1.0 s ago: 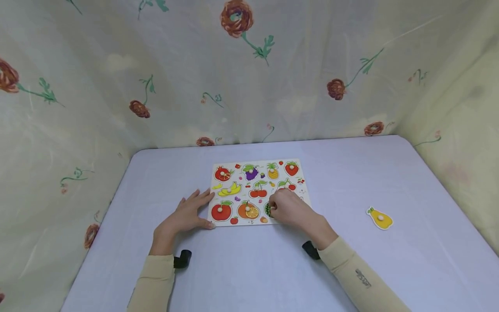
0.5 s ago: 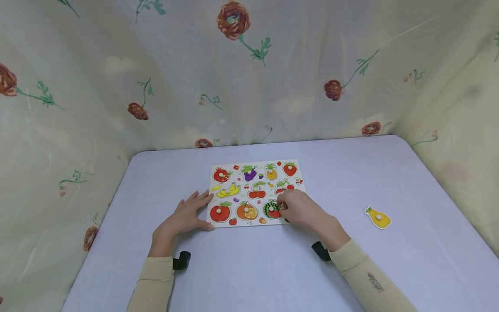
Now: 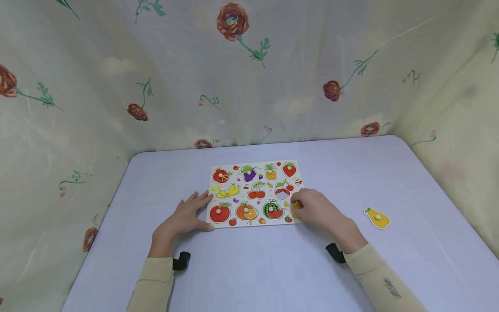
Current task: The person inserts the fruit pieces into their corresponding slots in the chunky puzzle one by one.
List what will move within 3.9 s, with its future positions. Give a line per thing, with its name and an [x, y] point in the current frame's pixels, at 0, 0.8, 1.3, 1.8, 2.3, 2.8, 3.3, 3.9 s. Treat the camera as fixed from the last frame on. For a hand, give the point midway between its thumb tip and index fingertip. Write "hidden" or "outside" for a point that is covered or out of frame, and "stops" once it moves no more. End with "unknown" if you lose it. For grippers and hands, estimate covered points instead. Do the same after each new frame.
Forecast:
yellow pear puzzle piece: [378, 218] [378, 218] [379, 218] [379, 218] [379, 218] [374, 217] [358, 216] [336, 214]
right hand: [300, 204] [333, 205] [353, 207] [370, 210] [383, 215] [377, 214] [362, 214] [340, 211]

